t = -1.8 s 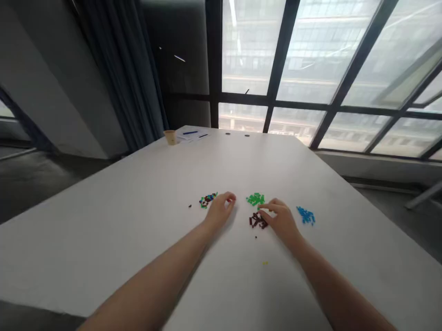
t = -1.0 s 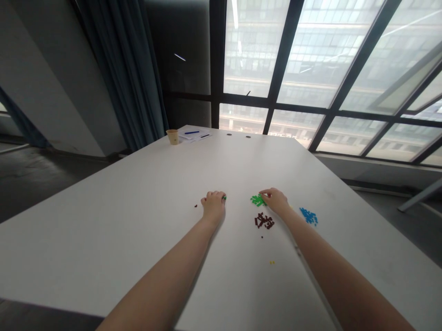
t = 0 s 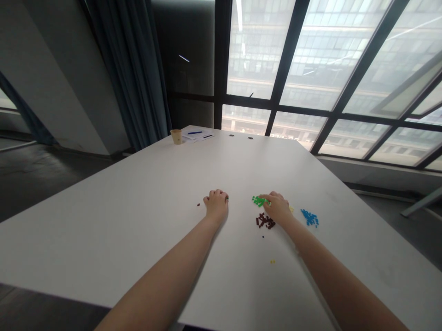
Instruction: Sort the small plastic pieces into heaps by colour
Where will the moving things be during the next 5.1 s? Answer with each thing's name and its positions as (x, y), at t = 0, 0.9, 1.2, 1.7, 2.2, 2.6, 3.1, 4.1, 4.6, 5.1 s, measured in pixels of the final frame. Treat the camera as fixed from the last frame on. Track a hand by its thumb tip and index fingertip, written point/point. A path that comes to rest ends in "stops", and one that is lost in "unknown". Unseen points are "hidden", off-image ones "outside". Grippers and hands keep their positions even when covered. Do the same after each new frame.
small green plastic piece: hidden (254, 211) (260, 216) (262, 216) (267, 203) (255, 194) hidden hidden hidden hidden
left hand: (227, 200)/(229, 199) (255, 212)/(256, 211) (263, 217)/(260, 213) (265, 217)/(262, 215) (221, 195)/(222, 193) (223, 196)/(225, 196) (226, 199)/(228, 199) (227, 196)/(230, 198) (256, 217)/(254, 219) (257, 220)/(255, 220)
right hand: (266, 203)/(259, 198) (267, 219)/(261, 214) (265, 219)/(261, 217) (265, 220)/(260, 216) (269, 205)/(265, 203) (257, 193)/(256, 194) (264, 193)/(261, 192) (283, 207)/(279, 208) (261, 218)/(258, 214) (262, 218)/(258, 219)

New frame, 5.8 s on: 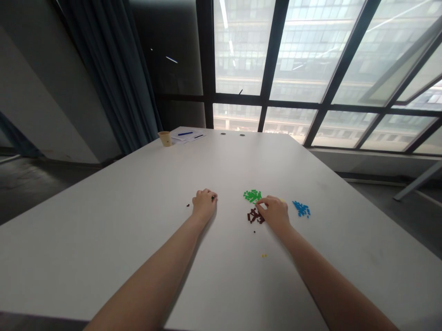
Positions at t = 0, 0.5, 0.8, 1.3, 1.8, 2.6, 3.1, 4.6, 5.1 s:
small green plastic piece: (256, 203) (248, 200) hidden hidden hidden hidden hidden hidden hidden
small blue plastic piece: hidden hidden (231, 199) (248, 213) (250, 213) (309, 200) hidden hidden hidden
left hand: (216, 198)/(217, 199) (216, 198)/(220, 193) (230, 203)/(232, 195) (247, 213)/(249, 196) (249, 215)/(251, 198) (219, 198)/(218, 195) (214, 196)/(215, 195) (246, 211)/(251, 205) (252, 220)/(255, 216)
right hand: (259, 204)/(256, 205) (249, 199)/(250, 203) (262, 207)/(261, 209) (252, 216)/(249, 214) (253, 214)/(251, 213) (311, 200)/(312, 200) (314, 202)/(309, 198) (271, 206)/(265, 205) (257, 217)/(254, 218)

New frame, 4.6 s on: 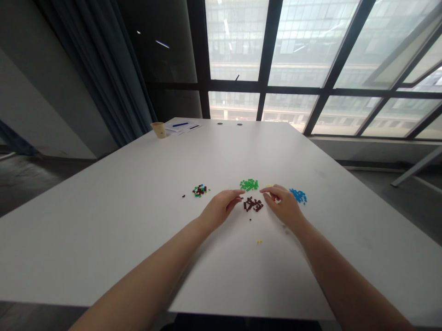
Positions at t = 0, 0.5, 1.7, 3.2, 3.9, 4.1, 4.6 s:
small brown plastic piece: (242, 198) (248, 203) (253, 212) (252, 214) hidden hidden hidden
left hand: (240, 200)/(245, 194) (246, 208)/(249, 205) (234, 199)/(237, 194) (212, 184)/(215, 183) (207, 189)/(210, 191) (221, 191)/(225, 191) (245, 206)/(246, 205)
right hand: (266, 194)/(260, 193) (252, 206)/(249, 207) (256, 211)/(254, 214) (264, 220)/(253, 218) (265, 202)/(257, 202) (264, 201)/(257, 201) (251, 208)/(247, 206)

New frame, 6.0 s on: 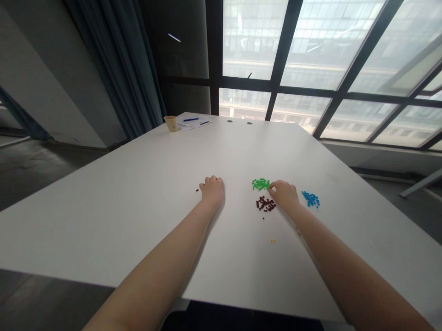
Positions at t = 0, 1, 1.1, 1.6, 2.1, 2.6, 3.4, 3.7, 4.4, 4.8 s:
small brown plastic piece: hidden (233, 183) (236, 187) (256, 198) (261, 199) (267, 214) (262, 211) hidden hidden hidden
left hand: (220, 184)/(222, 185) (230, 185)/(239, 182) (235, 188)/(241, 184) (259, 200)/(261, 194) (259, 201)/(260, 199) (250, 192)/(251, 189) (227, 179)/(229, 178) (219, 178)/(223, 177) (220, 183)/(221, 185) (256, 196)/(255, 195)
right hand: (272, 189)/(270, 190) (278, 195)/(270, 191) (281, 193)/(272, 189) (264, 202)/(260, 199) (265, 202)/(262, 199) (269, 213)/(268, 213) (274, 215)/(262, 216) (278, 216)/(263, 221) (281, 202)/(270, 202) (279, 199)/(269, 199)

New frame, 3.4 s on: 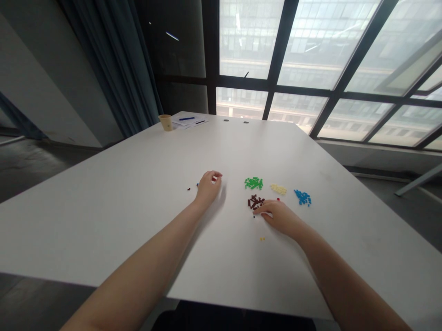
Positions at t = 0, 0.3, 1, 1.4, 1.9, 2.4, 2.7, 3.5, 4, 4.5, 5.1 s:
small blue plastic piece: hidden hidden hidden (244, 195) (250, 202) (319, 194) (312, 200) (308, 200) hidden hidden hidden
small green plastic piece: hidden hidden hidden hidden hidden hidden hidden hidden (227, 182) (237, 185) (247, 202)
left hand: (219, 178)/(221, 177) (212, 177)/(216, 176) (212, 182)/(214, 184) (246, 195)/(246, 194) (251, 204)/(250, 203) (213, 182)/(215, 178) (211, 182)/(215, 183) (210, 181)/(211, 184) (227, 182)/(228, 182) (237, 185)/(241, 187) (249, 206)/(251, 205)
right hand: (266, 214)/(253, 215) (269, 215)/(254, 221) (272, 201)/(261, 201) (270, 197)/(260, 198) (253, 204)/(249, 205) (320, 194)/(322, 195) (313, 200)/(316, 200) (308, 194)/(305, 193) (292, 190)/(287, 189) (279, 194)/(274, 192) (249, 204)/(244, 203)

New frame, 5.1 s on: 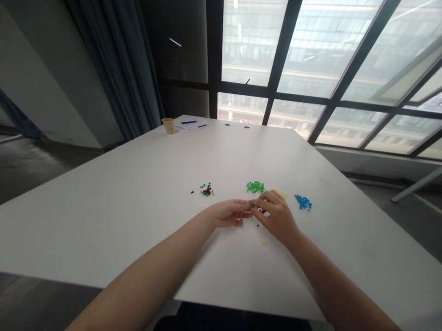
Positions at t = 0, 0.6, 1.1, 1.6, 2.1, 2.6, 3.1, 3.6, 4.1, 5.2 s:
small green plastic piece: (251, 206) (267, 191) (267, 192) hidden hidden hidden hidden hidden hidden hidden
small blue plastic piece: hidden hidden hidden hidden (249, 200) (252, 201) (262, 195) (317, 204) (312, 202) hidden
left hand: (253, 209)/(255, 209) (217, 192)/(216, 187) (213, 191)/(216, 190) (226, 189)/(230, 190) (252, 203)/(249, 206) (251, 203)/(251, 203) (246, 199)/(248, 198) (217, 194)/(219, 194) (214, 195)/(219, 194) (249, 202)/(250, 192)
right hand: (253, 207)/(248, 206) (268, 192)/(268, 190) (273, 193)/(271, 192) (274, 191)/(270, 189) (255, 204)/(252, 202) (256, 202)/(253, 204) (265, 196)/(262, 197) (318, 206)/(320, 206) (320, 202)/(316, 203) (253, 203)/(250, 202)

